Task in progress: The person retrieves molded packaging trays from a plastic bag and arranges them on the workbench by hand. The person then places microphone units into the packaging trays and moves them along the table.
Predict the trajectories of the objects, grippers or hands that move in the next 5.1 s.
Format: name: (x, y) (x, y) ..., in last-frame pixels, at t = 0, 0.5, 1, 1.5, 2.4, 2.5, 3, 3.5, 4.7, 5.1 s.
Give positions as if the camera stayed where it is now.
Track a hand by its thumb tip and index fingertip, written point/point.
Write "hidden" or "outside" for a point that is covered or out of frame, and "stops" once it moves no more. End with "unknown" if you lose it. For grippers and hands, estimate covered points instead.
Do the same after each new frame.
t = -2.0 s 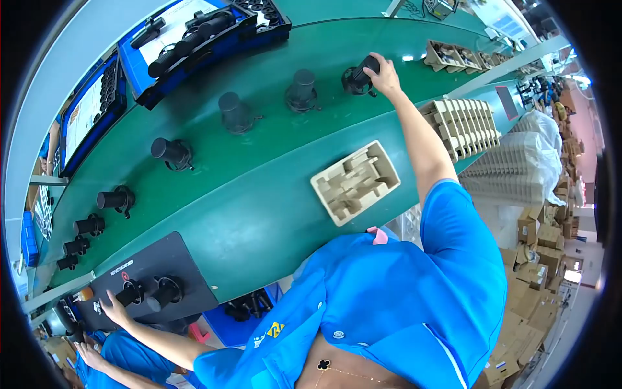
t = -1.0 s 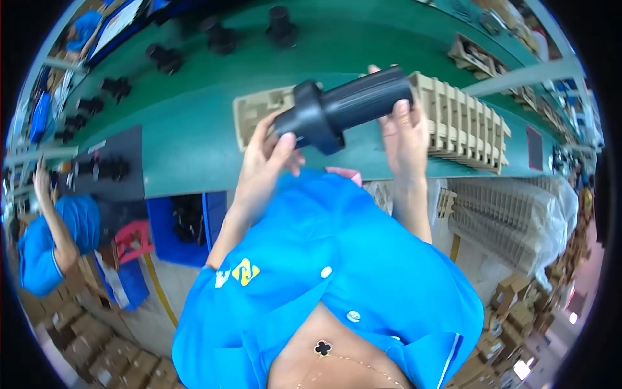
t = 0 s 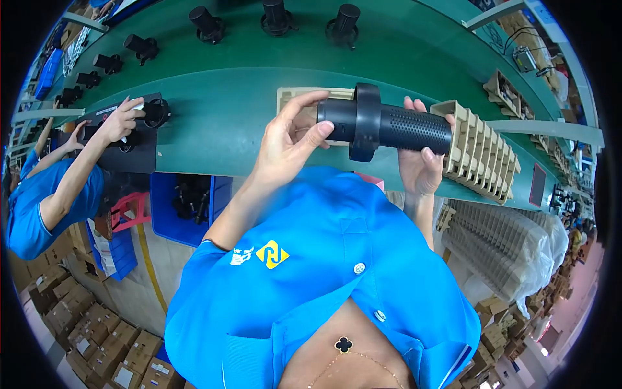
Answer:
black microphone with ring mount: (381, 124) (369, 120) (338, 119) (340, 120) (339, 122) (340, 122) (343, 122) (331, 120) (500, 58) (501, 87)
beige molded pulp tray: (311, 109) (311, 109) (311, 109) (311, 109) (311, 109) (311, 109) (311, 109) (311, 109) (496, 57) (498, 86)
left hand: (333, 130)/(323, 93) (323, 141)/(318, 87) (301, 104)/(302, 85) (312, 111)/(303, 79) (309, 121)/(301, 77) (308, 122)/(302, 76) (310, 111)/(308, 80) (302, 112)/(301, 97) (471, 50)/(472, 44) (483, 81)/(471, 67)
right hand: (429, 146)/(445, 107) (416, 143)/(425, 97) (381, 138)/(392, 108) (387, 141)/(400, 114) (392, 146)/(403, 116) (392, 146)/(404, 116) (393, 146)/(404, 118) (372, 114)/(357, 129) (492, 188)/(499, 194) (488, 172)/(495, 169)

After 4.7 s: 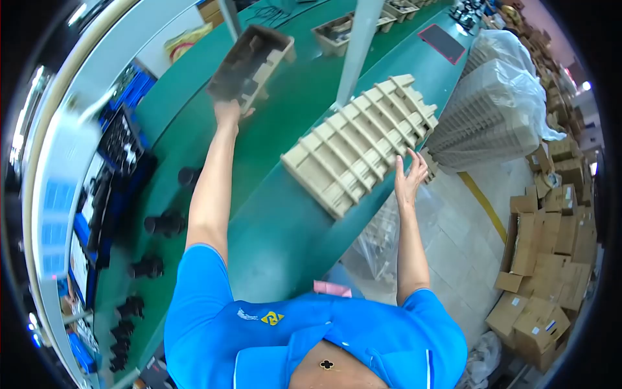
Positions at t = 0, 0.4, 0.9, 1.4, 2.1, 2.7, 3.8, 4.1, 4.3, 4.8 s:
black microphone with ring mount: (248, 70) (296, 72) stops
beige molded pulp tray: (251, 70) (300, 68) stops
beige molded pulp tray: (316, 182) (316, 182) (232, 270) (204, 322) (199, 333) (191, 332) stops
beige molded pulp tray: hidden (385, 114) (304, 210) (254, 272) (315, 191) (335, 176) stops
beige molded pulp tray: hidden (373, 126) (286, 223) (252, 265) (270, 234) (263, 245) (272, 215) (253, 229) (258, 226) (258, 226)
beige molded pulp tray: hidden (361, 137) (273, 234) (240, 277) (254, 252) (249, 260) (238, 295) (231, 310) (230, 315) (229, 304)
beige molded pulp tray: hidden (348, 150) (259, 249) (224, 299) (233, 277) (231, 281) (221, 310) (217, 319) (214, 320) (211, 317)
beige molded pulp tray: hidden (335, 164) (246, 261) (214, 311) (222, 289) (222, 288) (212, 307) (205, 310) (203, 306) (193, 310)
left hand: (235, 100)/(232, 92) (283, 89)/(267, 92) (239, 274)/(229, 267) (204, 333)/(199, 324) (196, 348)/(182, 342) (215, 297)/(209, 294) (201, 330)/(193, 324) (212, 350)/(205, 338) (213, 349)/(200, 337) (182, 355)/(173, 352)
right hand: (398, 159)/(411, 150) (379, 153)/(382, 139) (305, 248)/(301, 232) (262, 267)/(263, 236) (319, 188)/(327, 174) (393, 176)/(399, 176) (287, 212)/(277, 212) (270, 225)/(262, 224) (310, 245)/(308, 246) (229, 321)/(230, 290)

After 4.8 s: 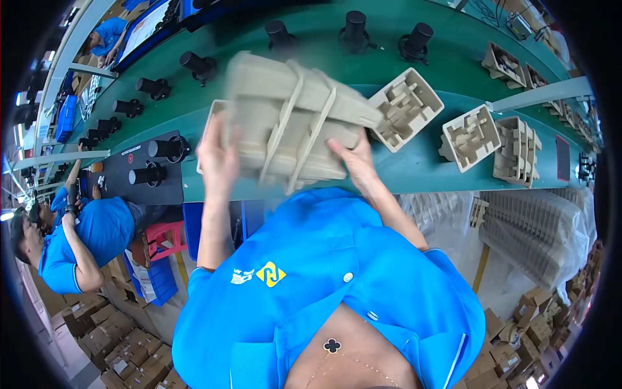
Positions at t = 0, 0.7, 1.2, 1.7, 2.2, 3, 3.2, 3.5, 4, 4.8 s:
black microphone with ring mount: (415, 43) (415, 43) (415, 43) (415, 43) (500, 48) (491, 162) (488, 168) (477, 165) (467, 162) (469, 181)
beige molded pulp tray: (342, 126) (435, 163) (452, 205) (411, 169) (418, 165) stops
beige molded pulp tray: (303, 124) (390, 135) (309, 84) (314, 94) stops
beige molded pulp tray: (258, 115) (301, 155) stops
left hand: (234, 126)/(226, 116) (354, 174)/(352, 126) (319, 108)/(321, 92) (438, 56)/(419, 23) (487, 42)/(480, 20) (438, 163)/(456, 196) (434, 165)/(450, 185) (427, 172)/(425, 165) (416, 187)/(411, 137) (411, 200)/(419, 150)
right hand: (329, 139)/(345, 121) (428, 181)/(455, 169) (457, 223)/(453, 204) (425, 182)/(422, 177) (496, 202)/(499, 200) (511, 146)/(489, 122) (509, 153)/(488, 123) (505, 159)/(485, 120) (498, 165)/(485, 122) (471, 205)/(503, 147)

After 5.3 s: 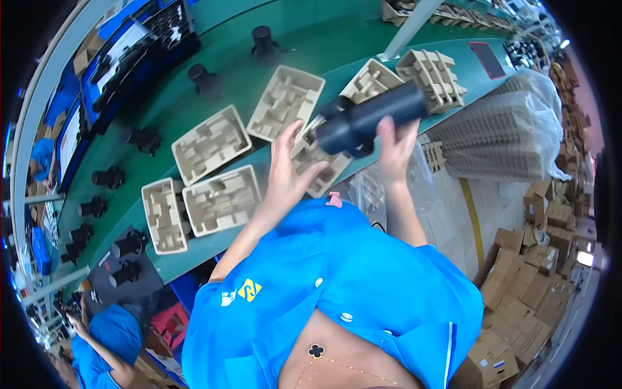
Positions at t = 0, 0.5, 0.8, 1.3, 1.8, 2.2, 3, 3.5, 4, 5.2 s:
black microphone with ring mount: (369, 119) (373, 95) (370, 100) (353, 29) (371, 14) stops
black microphone with ring mount: (263, 45) (263, 45) (263, 45) (263, 45) (263, 45) (271, 20) (288, 150) (258, 155) (264, 141) (268, 143)
beige molded pulp tray: (372, 85) (372, 85) (373, 89) (353, 23) (377, 16) stops
left hand: (325, 164)/(300, 124) (314, 154)/(302, 131) (317, 142)/(305, 119) (315, 151)/(315, 127) (279, 111)/(264, 92) (270, 102)/(255, 97) (247, 191)/(262, 161) (245, 197)/(215, 159) (232, 174)/(225, 150) (229, 158)/(242, 157)
right hand: (380, 117)/(403, 95) (378, 77)/(381, 87) (391, 84)/(412, 92) (363, 29)/(363, 37) (322, 7)/(350, 0) (266, 20)/(283, 5) (304, 155)/(296, 84) (276, 156)/(292, 90) (300, 128)/(296, 93) (299, 110)/(298, 113)

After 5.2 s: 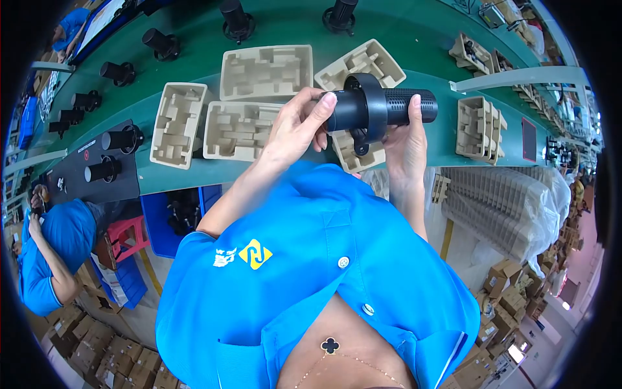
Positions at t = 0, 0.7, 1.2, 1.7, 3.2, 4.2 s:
black microphone with ring mount: (379, 109) (379, 99) (368, 77) (429, 51) (465, 42) (465, 42)
black microphone with ring mount: (340, 15) (340, 15) (340, 15) (340, 15) (385, 88) (375, 108)
beige molded pulp tray: (361, 70) (361, 70) (365, 74) (424, 49) (465, 44) (465, 44)
left hand: (333, 98)/(331, 104) (334, 129)/(340, 89) (331, 91)/(323, 103) (392, 46)/(384, 48) (336, 106)/(377, 137) (335, 142)/(315, 94)
right hand: (417, 99)/(402, 97) (404, 90)/(395, 92) (374, 72)/(398, 69) (429, 58)/(426, 68) (410, 73)/(387, 61) (402, 109)/(414, 75)

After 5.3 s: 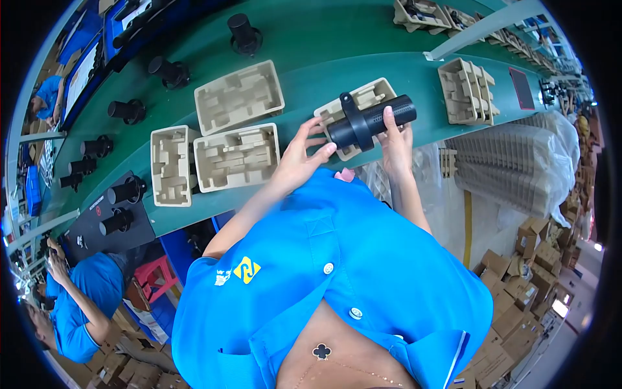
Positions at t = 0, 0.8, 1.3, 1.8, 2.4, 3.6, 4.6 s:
black microphone with ring mount: (369, 121) (362, 86) (379, 9) (388, 9) stops
black microphone with ring mount: (244, 34) (244, 34) (244, 34) (253, 17) (283, 88) (253, 121) (307, 85)
beige molded pulp tray: (358, 115) (362, 83) (382, 10) (391, 11) stops
beige molded pulp tray: (237, 157) (237, 157) (238, 154) (254, 146) (241, 159) stops
left hand: (332, 145)/(323, 120) (225, 122)/(209, 109) (242, 130)/(232, 112) (259, 119)/(246, 102) (245, 121)/(294, 129) (268, 159)/(221, 116) (167, 115)/(153, 97)
right hand: (388, 110)/(392, 105) (372, 96)/(368, 100) (384, 19)/(383, 22) (247, 23)/(265, 6) (306, 76)/(307, 52) (316, 92)/(312, 83) (331, 70)/(349, 49)

